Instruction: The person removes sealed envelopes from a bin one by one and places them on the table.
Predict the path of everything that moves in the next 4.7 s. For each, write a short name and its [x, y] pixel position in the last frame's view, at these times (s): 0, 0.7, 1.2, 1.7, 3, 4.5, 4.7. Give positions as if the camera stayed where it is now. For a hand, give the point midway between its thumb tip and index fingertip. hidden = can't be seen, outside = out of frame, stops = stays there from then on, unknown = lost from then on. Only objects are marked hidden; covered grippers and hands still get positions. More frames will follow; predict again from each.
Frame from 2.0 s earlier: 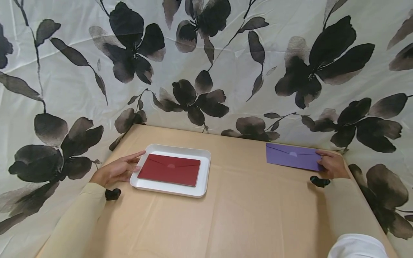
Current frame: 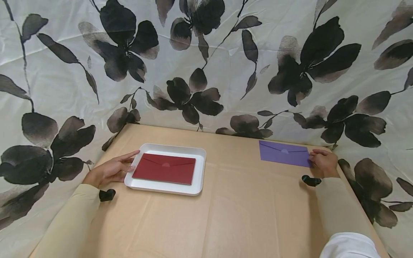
right hand: [313, 153] [307, 152] [303, 152] [299, 152] [286, 148] [271, 149] [270, 149]

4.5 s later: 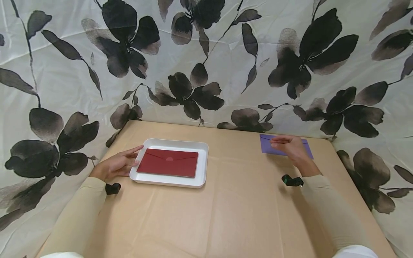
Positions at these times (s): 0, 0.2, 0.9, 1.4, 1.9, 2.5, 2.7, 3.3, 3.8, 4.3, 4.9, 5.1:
right hand: [271, 142] [270, 142] [262, 144] [257, 147] [249, 149] [240, 150] [238, 151] [230, 154] [220, 158] [210, 161] [197, 161] [195, 157]

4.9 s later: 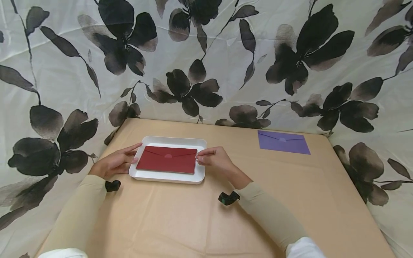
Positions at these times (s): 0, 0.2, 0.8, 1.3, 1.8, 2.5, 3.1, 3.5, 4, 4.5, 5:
red envelope: [167, 159] [167, 159] [167, 159] [166, 159] [166, 157] [166, 155] [169, 153] [172, 151] [178, 148] [183, 146] [187, 145]
right hand: [196, 157] [194, 154] [192, 146] [190, 146] [189, 146] [184, 150] [189, 148] [193, 145] [199, 143] [204, 141] [209, 139]

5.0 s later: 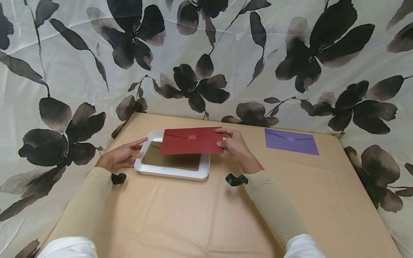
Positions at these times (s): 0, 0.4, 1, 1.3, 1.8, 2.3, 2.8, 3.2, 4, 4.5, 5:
red envelope: [192, 141] [196, 139] [206, 138] [210, 136] [219, 135] [225, 135] [231, 134] [235, 134] [241, 132] stops
right hand: [215, 136] [219, 135] [229, 134] [233, 134] [242, 133] [249, 133] [254, 133] [258, 132] [262, 131] stops

